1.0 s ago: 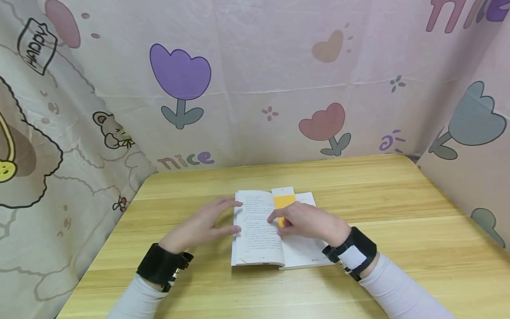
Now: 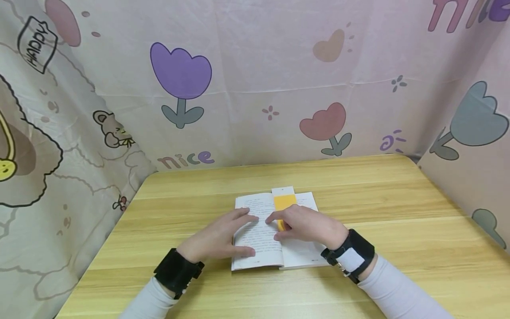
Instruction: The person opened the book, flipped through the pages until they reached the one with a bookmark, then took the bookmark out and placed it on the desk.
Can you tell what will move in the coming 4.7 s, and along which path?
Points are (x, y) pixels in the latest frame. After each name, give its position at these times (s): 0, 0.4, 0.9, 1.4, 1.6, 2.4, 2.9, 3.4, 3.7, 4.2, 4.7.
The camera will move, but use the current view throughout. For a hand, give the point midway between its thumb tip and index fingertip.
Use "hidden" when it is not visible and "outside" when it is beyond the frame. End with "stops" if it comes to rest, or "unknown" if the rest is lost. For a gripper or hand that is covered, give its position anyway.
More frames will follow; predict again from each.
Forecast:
right hand: (266, 235) (266, 235) (265, 234) (283, 207) (290, 201) (288, 204) (287, 201) (286, 202) (285, 202) (286, 202) (288, 199)

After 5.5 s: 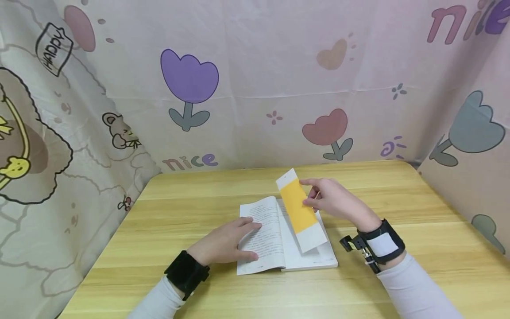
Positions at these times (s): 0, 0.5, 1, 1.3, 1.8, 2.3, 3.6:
yellow and white bookmark: (300, 209) (319, 203) (328, 203) (332, 204) (339, 207) (341, 211) (341, 215)
right hand: (298, 194) (318, 189) (327, 190) (331, 191) (338, 192) (340, 198) (341, 213)

